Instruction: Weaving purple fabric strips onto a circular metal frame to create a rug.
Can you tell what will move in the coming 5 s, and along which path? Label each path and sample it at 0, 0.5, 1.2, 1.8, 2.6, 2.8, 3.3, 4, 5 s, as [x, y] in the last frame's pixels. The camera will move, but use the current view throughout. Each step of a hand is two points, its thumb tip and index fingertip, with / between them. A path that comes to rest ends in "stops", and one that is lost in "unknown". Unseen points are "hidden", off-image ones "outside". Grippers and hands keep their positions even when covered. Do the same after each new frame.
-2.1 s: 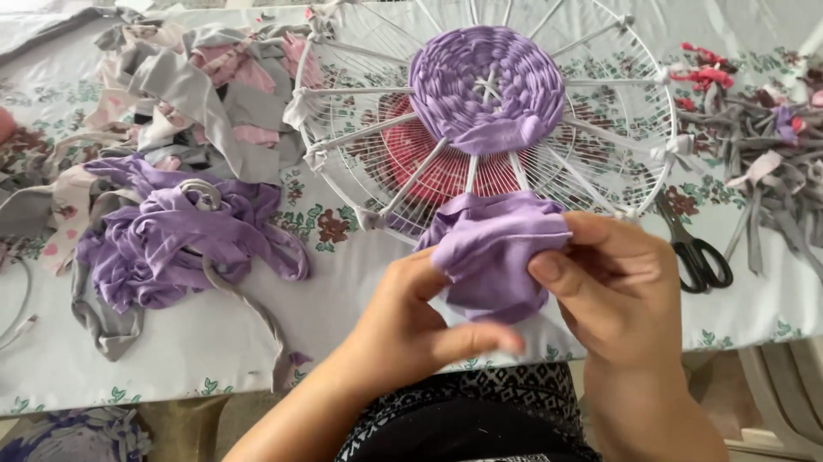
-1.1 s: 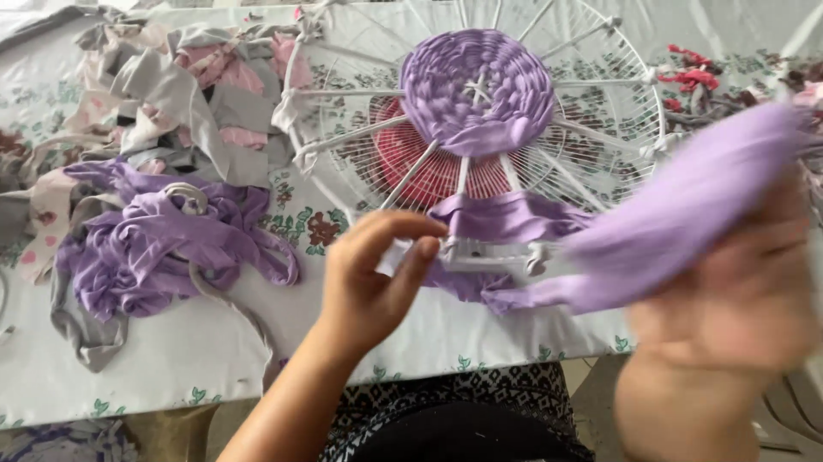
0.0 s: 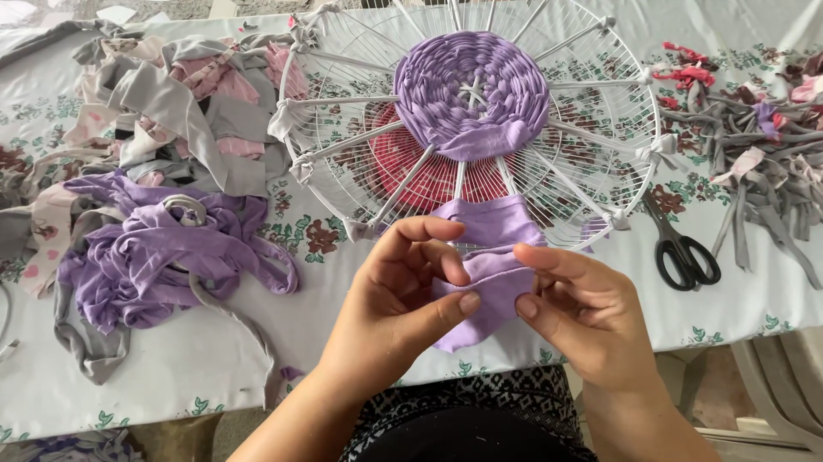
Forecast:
long purple fabric strip: [486, 276] [476, 272] [480, 288] [514, 286] [472, 256] [460, 254] [496, 274] [474, 273] [457, 271]
black-handled scissors: [676, 246] [676, 246] [676, 246] [676, 246] [684, 268] [714, 316] [554, 344] [541, 341] [546, 346]
left hand: [467, 307]/[454, 234] [494, 353]/[486, 302] [481, 302]/[473, 235] [519, 269]/[525, 239] [461, 207]/[472, 196] [456, 201]/[467, 193] [499, 253]/[494, 240] [477, 248]/[480, 234] [485, 283]/[463, 143]
right hand: [522, 312]/[519, 254] [533, 273]/[513, 261] [520, 270]/[502, 255] [544, 277]/[535, 270] [690, 294]/[700, 293] [716, 357]/[689, 336] [599, 438]/[517, 355] [537, 412]/[537, 377] [574, 409]/[551, 395]

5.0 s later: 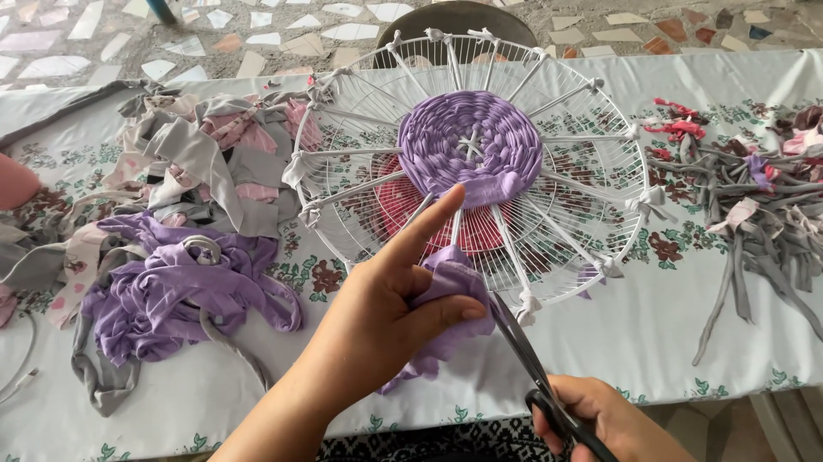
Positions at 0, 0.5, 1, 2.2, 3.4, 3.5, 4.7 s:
long purple fabric strip: [447, 302] [451, 299] [440, 318] [439, 309] [443, 318] [437, 312] [449, 319]
black-handled scissors: [540, 382] [535, 379] [530, 376] [601, 280] [585, 269] [582, 263] [589, 262]
left hand: [473, 314]/[454, 189] [474, 327]/[460, 184] [460, 310]/[442, 187] [458, 301]/[423, 202] [394, 269]/[377, 222] [408, 271]/[389, 221] [488, 332]/[489, 290]
right hand: [569, 449]/[546, 433] [548, 438]/[535, 425] [534, 443]/[541, 425] [521, 345]/[532, 316] [519, 338]/[529, 310] [506, 323]/[521, 292] [505, 328]/[526, 294]

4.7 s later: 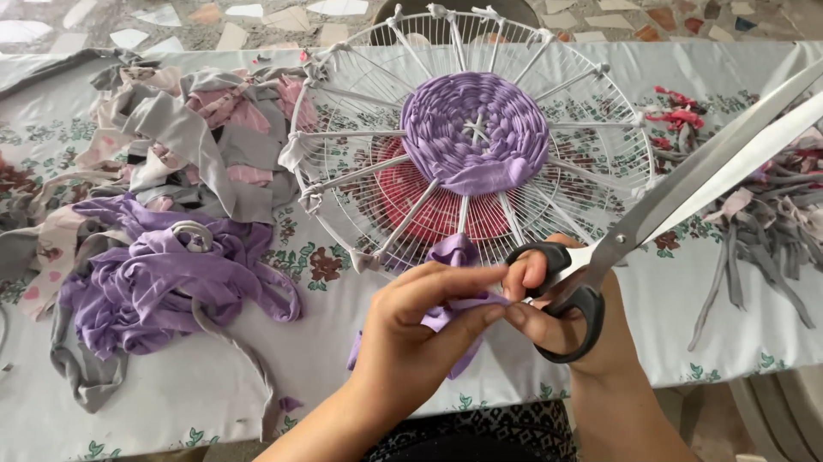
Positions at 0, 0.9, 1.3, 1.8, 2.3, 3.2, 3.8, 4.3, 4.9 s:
long purple fabric strip: [453, 308] [452, 311] [458, 320] [463, 322] [464, 317] [472, 310] [450, 301] stops
black-handled scissors: [611, 250] [512, 311] [509, 305] [511, 311] [510, 316] [546, 315] [660, 223] [542, 115] [572, 105]
purple strip end of the woven rug: [494, 176] [494, 176] [494, 176] [494, 176] [494, 176] [494, 176] [496, 171] [496, 159] [498, 141]
left hand: [499, 322]/[501, 279] [445, 276]/[443, 265] [454, 289]/[453, 279] [462, 289]/[453, 284] [464, 288]/[465, 278] [477, 295]/[478, 284] [491, 182]/[480, 155] [487, 145]/[484, 137] [493, 160]/[487, 153]
right hand: [514, 318]/[536, 283] [503, 388]/[510, 321] [503, 387]/[519, 321] [504, 383]/[523, 330] [498, 393]/[528, 336] [523, 352]/[537, 331] [581, 267]/[592, 255] [501, 171]/[519, 150] [515, 153]/[537, 132]

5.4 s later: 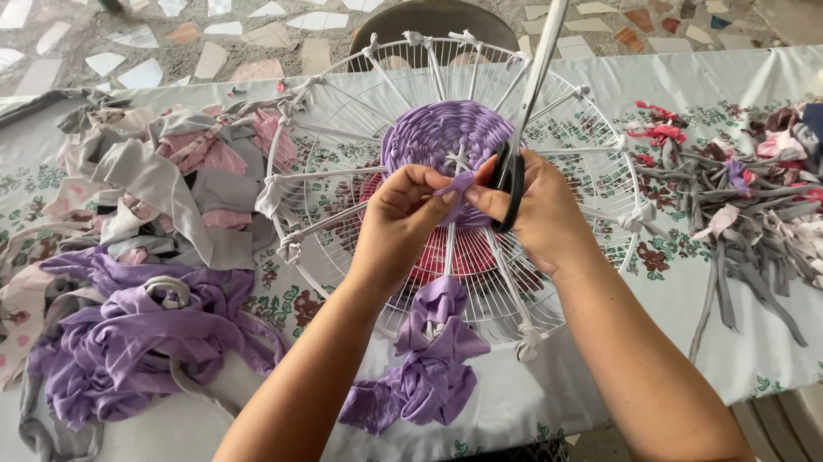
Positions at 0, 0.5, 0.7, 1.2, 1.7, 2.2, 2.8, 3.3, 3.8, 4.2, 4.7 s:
black-handled scissors: [518, 144] [498, 149] [507, 146] [520, 216] [499, 230] [499, 232] [506, 238] [697, 255] [677, 285] stops
purple strip end of the woven rug: [459, 189] [456, 194] [453, 202] [436, 202] [429, 207] [429, 213] [429, 216] [423, 215] [435, 231] [419, 232] [452, 219]
left hand: [453, 192]/[445, 184] [461, 196]/[468, 174] [456, 201]/[457, 190] [449, 198]/[454, 186] [451, 203]/[456, 194] [452, 210]/[457, 202] [456, 213]/[460, 211] [421, 226]/[422, 210] [423, 247]/[431, 233] [402, 238]/[398, 230] [417, 220]/[411, 215]
right hand: [465, 195]/[482, 174] [451, 210]/[472, 180] [456, 209]/[476, 184] [489, 248]/[503, 211] [498, 283]/[524, 245] [499, 287]/[529, 250] [507, 281]/[533, 260] [695, 287]/[718, 292] [448, 255]/[436, 216] [438, 236]/[438, 225] [480, 214]/[476, 213]

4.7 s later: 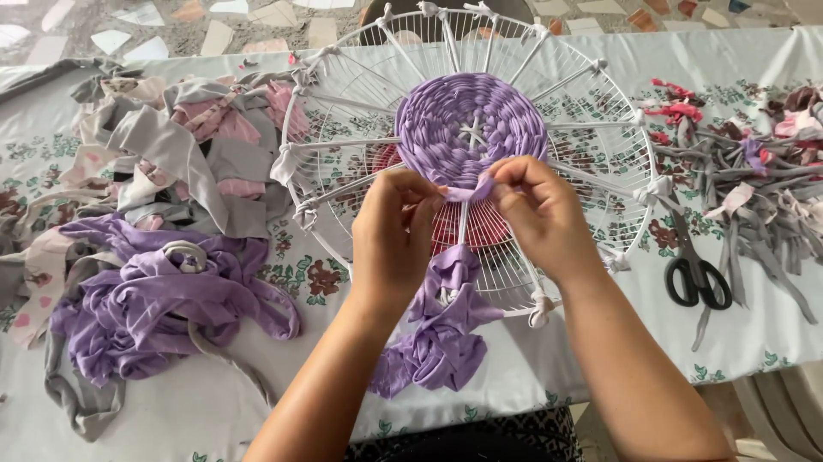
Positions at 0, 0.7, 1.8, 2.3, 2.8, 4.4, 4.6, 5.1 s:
long purple fabric strip: [440, 334] [440, 334] [563, 228] [349, 238] [398, 245] [509, 270] [483, 265] [454, 267]
purple strip end of the woven rug: [468, 191] [465, 166] [465, 166] [465, 166] [465, 166] [474, 150] [472, 152] [465, 152]
left hand: [433, 193]/[428, 187] [447, 233]/[427, 238] [395, 263]/[398, 248] [138, 187]/[162, 207] [443, 314]/[433, 283] [479, 160]/[467, 160] [466, 156]/[463, 151] [476, 176]/[465, 135]
right hand: [493, 190]/[489, 189] [490, 246]/[488, 245] [658, 169]/[651, 160] [559, 257]/[522, 248] [498, 211]/[482, 203] outside [611, 155]/[586, 141] [469, 154]/[474, 137]

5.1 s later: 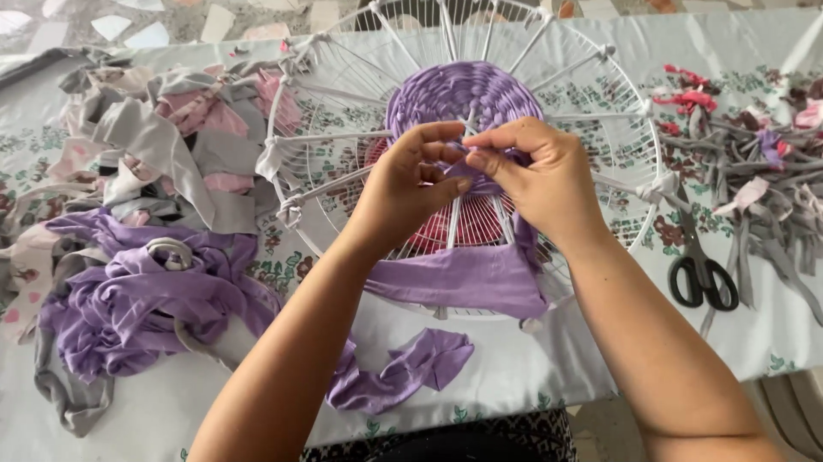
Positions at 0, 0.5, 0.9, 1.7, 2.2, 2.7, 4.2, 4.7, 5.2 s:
long purple fabric strip: [444, 282] [446, 287] [448, 283] [444, 289] [450, 289] [454, 285] [443, 280] [451, 265] [428, 255]
purple strip end of the woven rug: [458, 160] [459, 166] [452, 177] [446, 191] [452, 195] [470, 192] [464, 187] [442, 211] [442, 211]
left hand: [470, 184]/[459, 141] [473, 182]/[453, 173] [448, 190]/[444, 179] [432, 189]/[442, 195] [450, 203]/[466, 190] [461, 217]/[458, 202] [455, 194]/[448, 178] [435, 278]/[407, 237] [266, 368]/[278, 350]
right hand: [462, 162]/[468, 144] [465, 167]/[469, 156] [473, 160]/[474, 152] [475, 192]/[481, 148] [481, 186]/[458, 152] [479, 202]/[488, 173] [487, 222]/[479, 196] [553, 193]/[544, 171] [717, 112]/[690, 108]

